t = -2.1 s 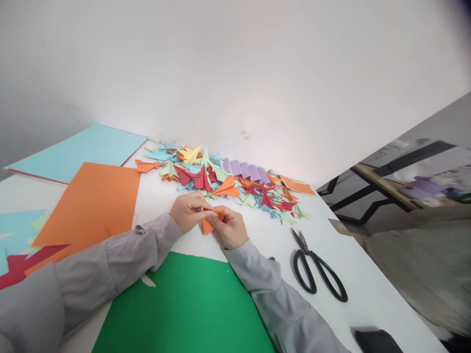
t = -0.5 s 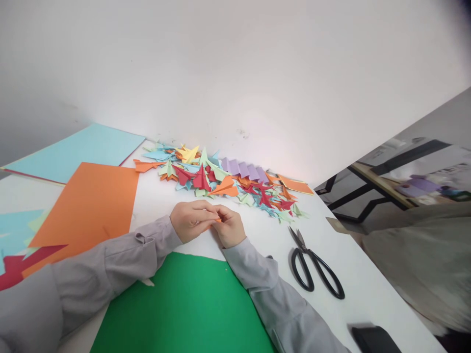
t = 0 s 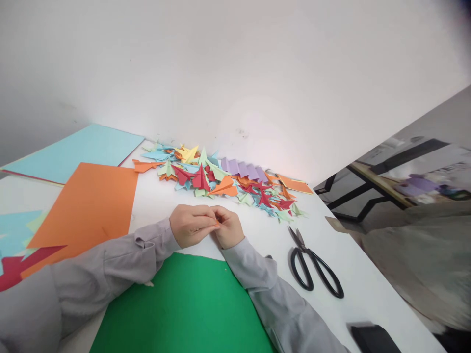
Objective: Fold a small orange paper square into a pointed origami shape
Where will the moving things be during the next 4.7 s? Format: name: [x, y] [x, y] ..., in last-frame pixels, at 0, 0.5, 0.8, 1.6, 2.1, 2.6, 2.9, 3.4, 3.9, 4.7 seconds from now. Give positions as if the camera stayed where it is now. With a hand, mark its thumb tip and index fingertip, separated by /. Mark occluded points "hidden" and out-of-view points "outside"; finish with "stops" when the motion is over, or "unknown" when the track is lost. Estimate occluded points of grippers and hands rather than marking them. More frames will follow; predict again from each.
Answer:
small orange origami paper: [218, 225] [216, 223] [212, 215] [212, 210] stops
left hand: [216, 227]/[219, 230] [218, 228]/[215, 232] [205, 210]/[216, 199] [211, 207]/[211, 206] [210, 203]/[207, 201] [213, 208]/[210, 206] [213, 207]/[209, 205] [212, 206]/[211, 205] [213, 207]/[212, 203] [213, 205]/[211, 208]
right hand: [207, 222]/[204, 219] [205, 222]/[204, 219] [207, 213]/[207, 210] [210, 210]/[209, 209] [218, 203]/[209, 207] [215, 204]/[210, 211] [217, 204]/[209, 207] [211, 207]/[208, 208] [211, 210]/[209, 207] [214, 205]/[212, 211]

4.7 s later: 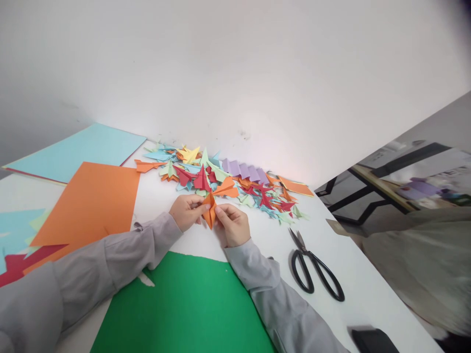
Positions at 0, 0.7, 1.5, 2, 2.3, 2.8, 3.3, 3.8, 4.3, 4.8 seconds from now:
small orange origami paper: [210, 210] [209, 219] [210, 219] [210, 215] [206, 215] [205, 219] [205, 217] [210, 213] [207, 221] [205, 222]
left hand: [214, 206]/[212, 209] [210, 209]/[213, 208] [206, 201]/[206, 199] [204, 188]/[207, 195] [215, 209]/[209, 209] [213, 205]/[208, 210] [205, 190]/[209, 204] [213, 207]/[209, 204] [214, 205]/[205, 213] [212, 203]/[210, 212]
right hand: [215, 206]/[213, 212] [211, 212]/[211, 215] [214, 212]/[215, 217] [214, 210]/[214, 214] [210, 211]/[210, 212] [208, 212]/[208, 216] [208, 213]/[209, 216] [213, 207]/[214, 212] [208, 213]/[208, 218] [203, 217]/[207, 222]

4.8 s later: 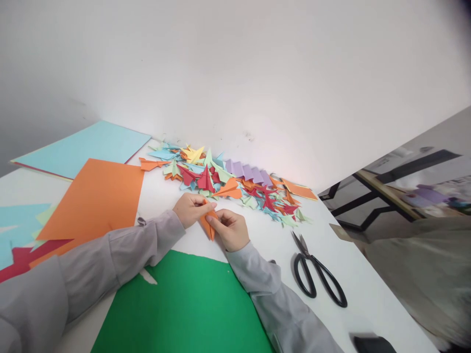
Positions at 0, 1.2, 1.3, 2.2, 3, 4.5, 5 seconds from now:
small orange origami paper: [208, 222] [208, 215] [208, 213] [210, 207] [206, 200] [212, 202] [205, 203]
left hand: [217, 204]/[214, 213] [216, 203]/[211, 207] [215, 201]/[211, 206] [218, 208]/[213, 211] [214, 197]/[209, 201] [217, 216]/[207, 212] [220, 208]/[210, 210]
right hand: [207, 216]/[210, 222] [206, 218]/[209, 224] [206, 218]/[208, 225] [207, 218]/[204, 228] [220, 204]/[212, 225] [214, 209]/[217, 231] [207, 212]/[202, 229]

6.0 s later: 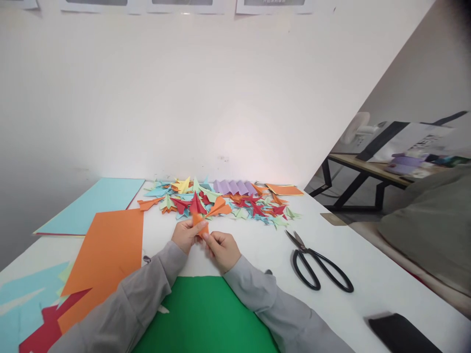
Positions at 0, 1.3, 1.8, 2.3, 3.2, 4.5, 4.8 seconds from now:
small orange origami paper: [199, 225] [209, 235] [209, 232] [210, 234] [218, 233] [214, 226] [214, 227]
left hand: [207, 221]/[205, 227] [208, 226]/[208, 231] [210, 229]/[205, 229] [212, 229]/[212, 230] [216, 235]/[214, 240] [210, 228]/[207, 234] [214, 231]/[209, 239]
right hand: [202, 232]/[207, 251] [211, 226]/[213, 237] [210, 227]/[212, 233] [211, 226]/[214, 234] [213, 225]/[214, 232] [214, 223]/[213, 239] [213, 226]/[213, 241]

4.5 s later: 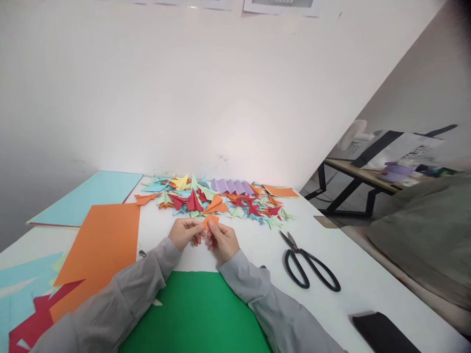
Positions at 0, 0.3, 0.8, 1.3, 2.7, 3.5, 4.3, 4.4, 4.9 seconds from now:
small orange origami paper: [210, 223] [211, 224] [209, 227] [209, 227] [211, 223] [208, 233] [205, 235] [205, 236] [205, 240]
left hand: [206, 224]/[203, 230] [210, 228]/[205, 235] [212, 233]/[206, 241] [211, 234]/[204, 242] [207, 229]/[202, 239] [211, 230]/[205, 241] [207, 226]/[201, 235] stops
right hand: [210, 220]/[209, 235] [209, 222]/[209, 237] [206, 225]/[208, 241] [205, 226]/[206, 242] [214, 218]/[215, 240] [211, 221]/[213, 244] [205, 227]/[213, 247] stops

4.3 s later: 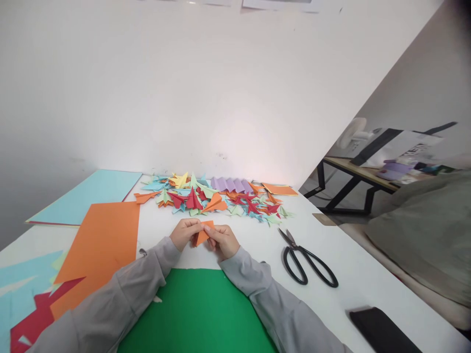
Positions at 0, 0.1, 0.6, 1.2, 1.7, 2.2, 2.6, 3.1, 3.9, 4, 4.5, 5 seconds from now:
small orange origami paper: [205, 232] [205, 234] [205, 238] [203, 240] [203, 240] [204, 224] [207, 226] [204, 230] [207, 220] [207, 221] stops
left hand: [207, 224]/[201, 233] [206, 223]/[200, 234] [207, 225]/[201, 237] [208, 224]/[202, 236] [206, 219]/[202, 231] [203, 218]/[202, 216] [207, 224]/[207, 214] [203, 224]/[207, 219] [206, 224]/[206, 222] [206, 223]/[205, 223] [210, 227]/[203, 231] [211, 228]/[202, 232]
right hand: [205, 225]/[213, 245] [204, 227]/[214, 247] [204, 228]/[216, 246] [203, 229]/[214, 248] [203, 228]/[214, 247] [212, 218]/[214, 228] [211, 220]/[214, 219] [209, 225]/[208, 221] [211, 228]/[210, 222] [207, 227]/[208, 222] [207, 224]/[209, 227] [205, 225]/[211, 232]

